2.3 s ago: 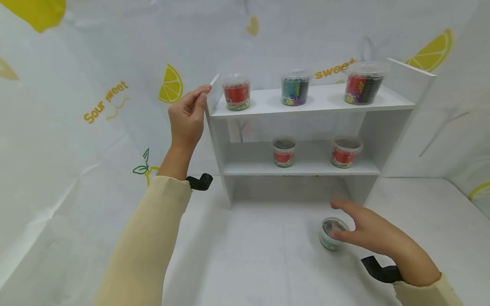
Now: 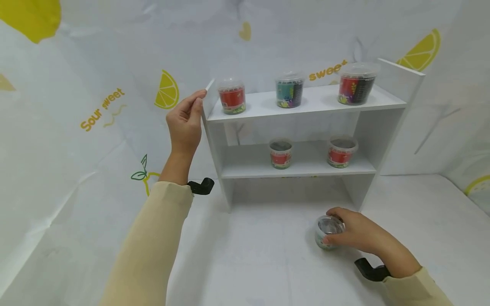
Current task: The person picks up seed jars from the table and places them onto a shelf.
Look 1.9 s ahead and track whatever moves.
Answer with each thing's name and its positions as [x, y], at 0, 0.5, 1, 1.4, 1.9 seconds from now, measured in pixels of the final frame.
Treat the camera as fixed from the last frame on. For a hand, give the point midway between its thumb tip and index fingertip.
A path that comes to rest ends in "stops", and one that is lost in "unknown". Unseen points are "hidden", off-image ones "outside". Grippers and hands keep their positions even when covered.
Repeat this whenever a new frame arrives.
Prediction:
small clear seed jar with teal label: [328, 232] [290, 200] [246, 168] [237, 161] hidden
right hand: [330, 227] [293, 193] [248, 158] [239, 151] unknown

